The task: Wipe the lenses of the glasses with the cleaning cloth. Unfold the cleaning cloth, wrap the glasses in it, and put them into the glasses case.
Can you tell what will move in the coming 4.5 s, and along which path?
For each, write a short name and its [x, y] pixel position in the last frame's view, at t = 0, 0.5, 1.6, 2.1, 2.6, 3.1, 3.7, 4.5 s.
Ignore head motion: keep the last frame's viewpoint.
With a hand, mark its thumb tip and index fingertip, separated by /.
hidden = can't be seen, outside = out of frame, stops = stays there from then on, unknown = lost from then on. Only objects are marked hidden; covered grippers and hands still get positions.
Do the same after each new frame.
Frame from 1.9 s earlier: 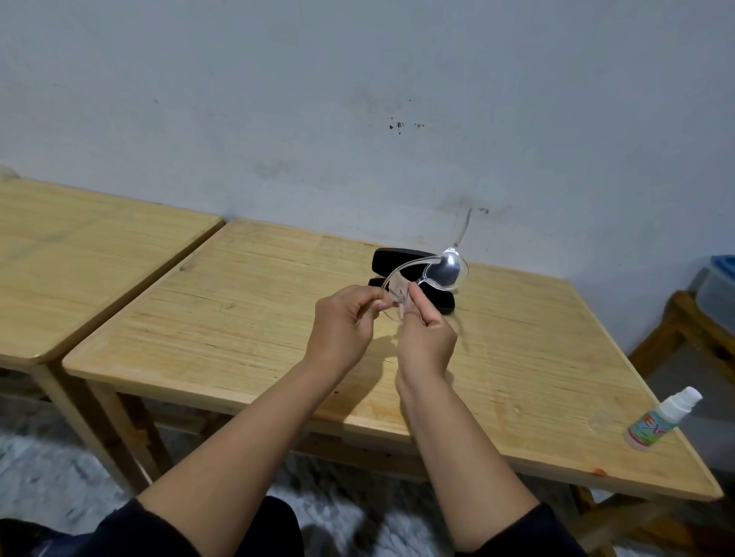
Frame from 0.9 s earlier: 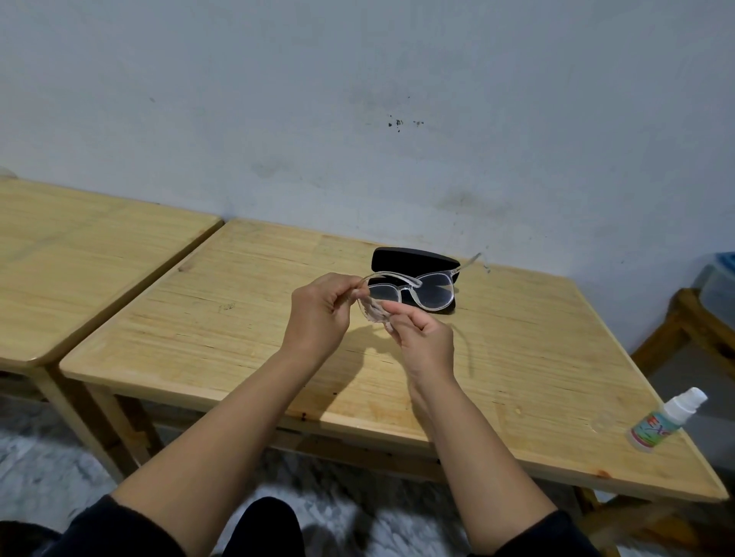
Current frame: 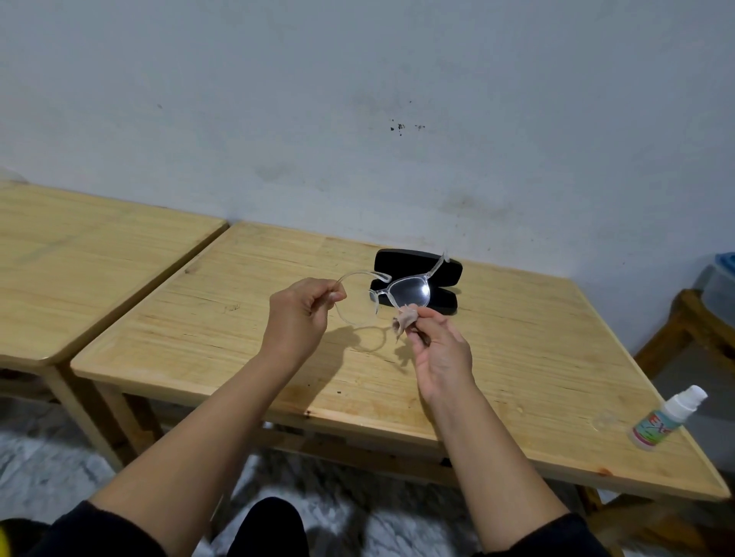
clear-framed glasses: [381, 293] [294, 280] [259, 305] stops
beige cleaning cloth: [405, 318] [378, 329] [369, 335] [406, 322] [403, 326] [420, 330] [426, 301] [431, 285]
left hand: [331, 291]/[342, 295] [232, 284]/[241, 275] [244, 298]/[253, 277] [397, 306]/[403, 310] [407, 302]/[422, 289] [418, 295]/[429, 280] [404, 259]/[415, 248] [399, 232]/[406, 225]
right hand: [409, 322]/[414, 311] [389, 327]/[385, 318] [380, 334]/[377, 323] [419, 325]/[417, 318] [412, 307]/[411, 296] [424, 302]/[428, 301] [442, 295]/[448, 276] [489, 265]/[488, 266]

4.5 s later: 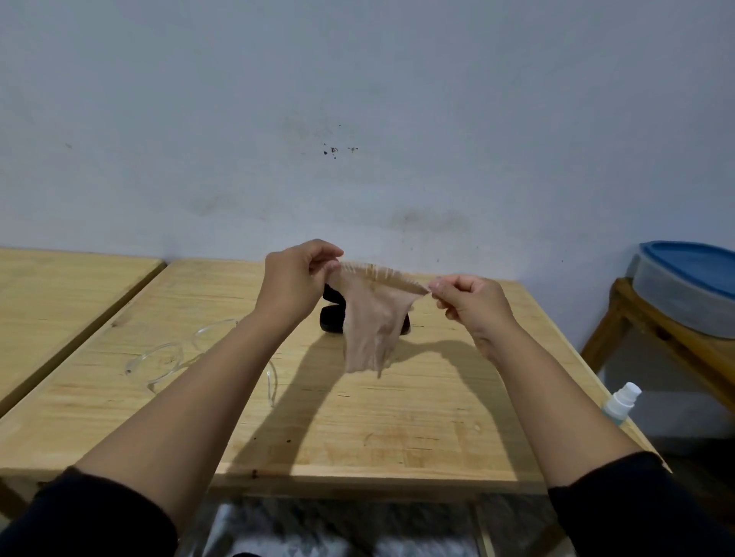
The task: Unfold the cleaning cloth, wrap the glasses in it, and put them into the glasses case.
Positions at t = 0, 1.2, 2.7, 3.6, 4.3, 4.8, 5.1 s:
clear-framed glasses: [193, 353] [193, 353] [193, 353] [193, 353] [326, 359] [396, 374] [391, 374]
beige cleaning cloth: [373, 312] [385, 396] [383, 393] [395, 395] stops
left hand: [334, 262]/[342, 254] [370, 376]/[351, 376] [349, 432]/[348, 381] [160, 404]/[174, 388] [278, 312]/[288, 308] [362, 332]/[371, 328] [358, 333]/[368, 328]
right hand: [428, 286]/[427, 287] [399, 361]/[395, 370] [428, 410]/[428, 397] [268, 358]/[253, 341] [381, 302]/[372, 295] [457, 330]/[449, 324] [451, 335]/[444, 327]

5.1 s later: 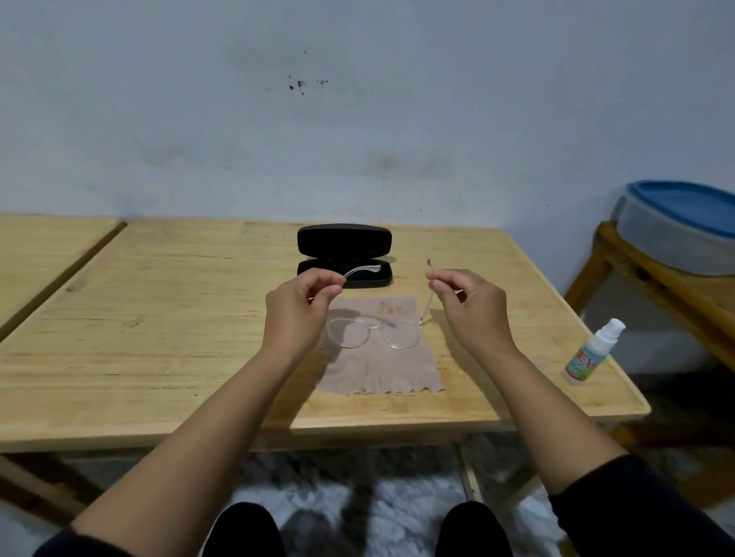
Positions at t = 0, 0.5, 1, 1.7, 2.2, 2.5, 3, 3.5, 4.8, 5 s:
beige cleaning cloth: [380, 347] [380, 347] [377, 348] [375, 326] [376, 324] [376, 322] [376, 328] [375, 330] stops
left hand: [337, 284]/[347, 278] [319, 320]/[321, 302] [335, 377]/[343, 373] [310, 300]/[313, 302] [336, 303]/[334, 293] [334, 296]/[337, 297] [329, 288]/[345, 300] [324, 306]/[314, 290] [333, 315]/[333, 314] [324, 322]/[328, 321]
right hand: [435, 281]/[427, 274] [437, 334]/[436, 315] [424, 367]/[421, 363] [439, 309]/[434, 310] [405, 301]/[408, 292] [405, 301]/[405, 301] [420, 274]/[409, 315] [447, 306]/[443, 309] [415, 322]/[409, 330] [423, 322]/[418, 327]

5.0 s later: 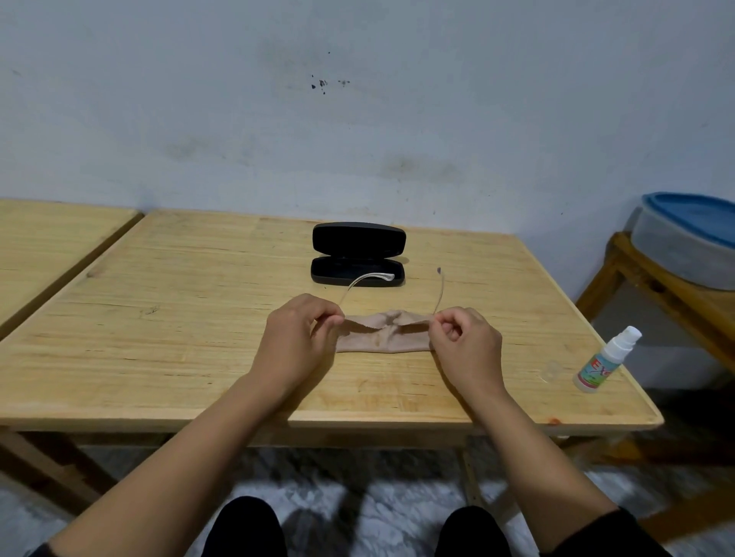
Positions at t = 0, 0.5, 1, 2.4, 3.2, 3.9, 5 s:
clear-framed glasses: [388, 320] [388, 320] [389, 322] [392, 328] [362, 248] [357, 259] [357, 257]
beige cleaning cloth: [386, 332] [390, 335] [389, 337] [393, 345] [362, 264] [356, 269] [356, 268]
left hand: [338, 317]/[342, 316] [340, 308]/[343, 307] [338, 314]/[334, 295] [365, 324]/[360, 310] [333, 240]/[333, 237] [333, 253]/[330, 246] [317, 241]/[320, 236]
right hand: [436, 322]/[431, 327] [450, 315]/[442, 320] [446, 312]/[447, 300] [420, 329]/[422, 315] [389, 250]/[390, 245] [380, 259]/[384, 252] [400, 249]/[398, 242]

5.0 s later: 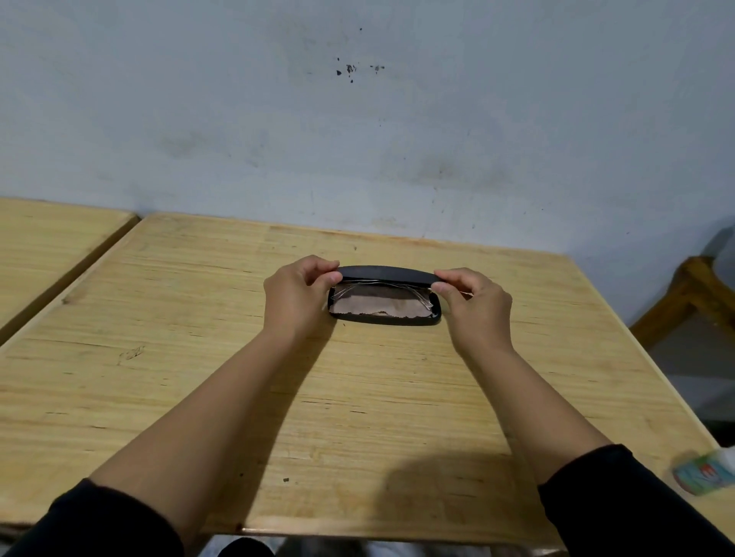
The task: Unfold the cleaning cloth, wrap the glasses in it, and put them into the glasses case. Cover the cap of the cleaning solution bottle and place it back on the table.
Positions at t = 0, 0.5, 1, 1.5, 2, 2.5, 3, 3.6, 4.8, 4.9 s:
black glasses case: [385, 294] [384, 302] [382, 293] [379, 236] stops
small spray bottle of cleaning solution: [709, 471] [709, 471] [709, 471] [709, 471] [709, 471] [709, 471] [709, 471] [709, 471] [709, 466] [700, 458]
small clear bottle cap: [637, 467] [637, 467] [637, 467] [637, 467] [637, 467] [637, 467] [637, 467] [637, 467] [681, 393] [686, 392]
left hand: [337, 270]/[340, 263] [338, 300]/[337, 283] [340, 297]/[334, 272] [343, 236]/[338, 220] [346, 235]/[339, 217] [361, 256]/[340, 227] [460, 328]/[430, 271] [613, 489]/[588, 430] [689, 389]/[692, 375] [694, 392]/[702, 376]
right hand: [438, 281]/[436, 272] [433, 312]/[435, 296] [425, 301]/[436, 279] [415, 242]/[427, 227] [410, 250]/[422, 227] [433, 262]/[454, 237] [531, 349]/[564, 308] [715, 542]/outside [698, 470]/[731, 415] [693, 467]/[722, 410]

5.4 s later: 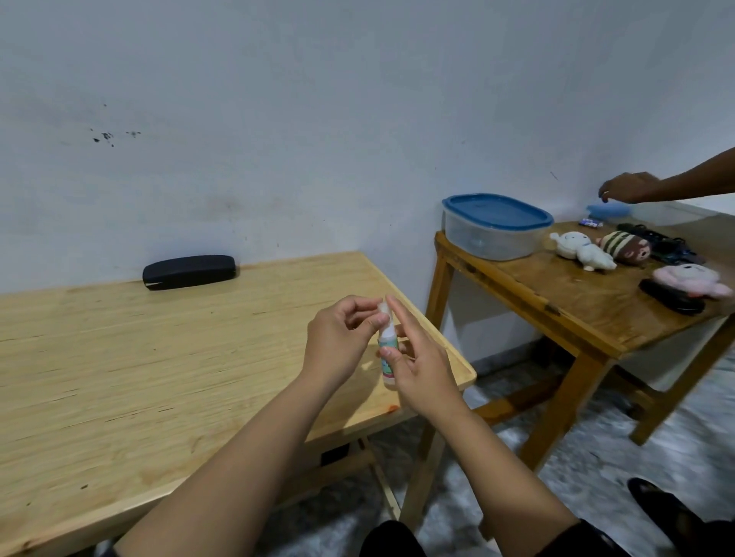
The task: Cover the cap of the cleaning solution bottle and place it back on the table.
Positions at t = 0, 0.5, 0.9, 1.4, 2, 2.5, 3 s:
small spray bottle of cleaning solution: [388, 347] [385, 350] [374, 330] [316, 289] [258, 246] stops
small clear bottle cap: [384, 308] [382, 310] [367, 298] [313, 258] [257, 225] stops
left hand: [386, 313]/[385, 301] [385, 312]/[385, 301] [368, 302]/[366, 290] [236, 328]/[229, 327] [210, 322]/[195, 305] stops
right hand: [382, 344]/[382, 292] [381, 345]/[380, 295] [369, 351]/[383, 311] [316, 303]/[320, 277] [257, 254]/[262, 240] [257, 254]/[262, 240] [262, 253]/[273, 242]

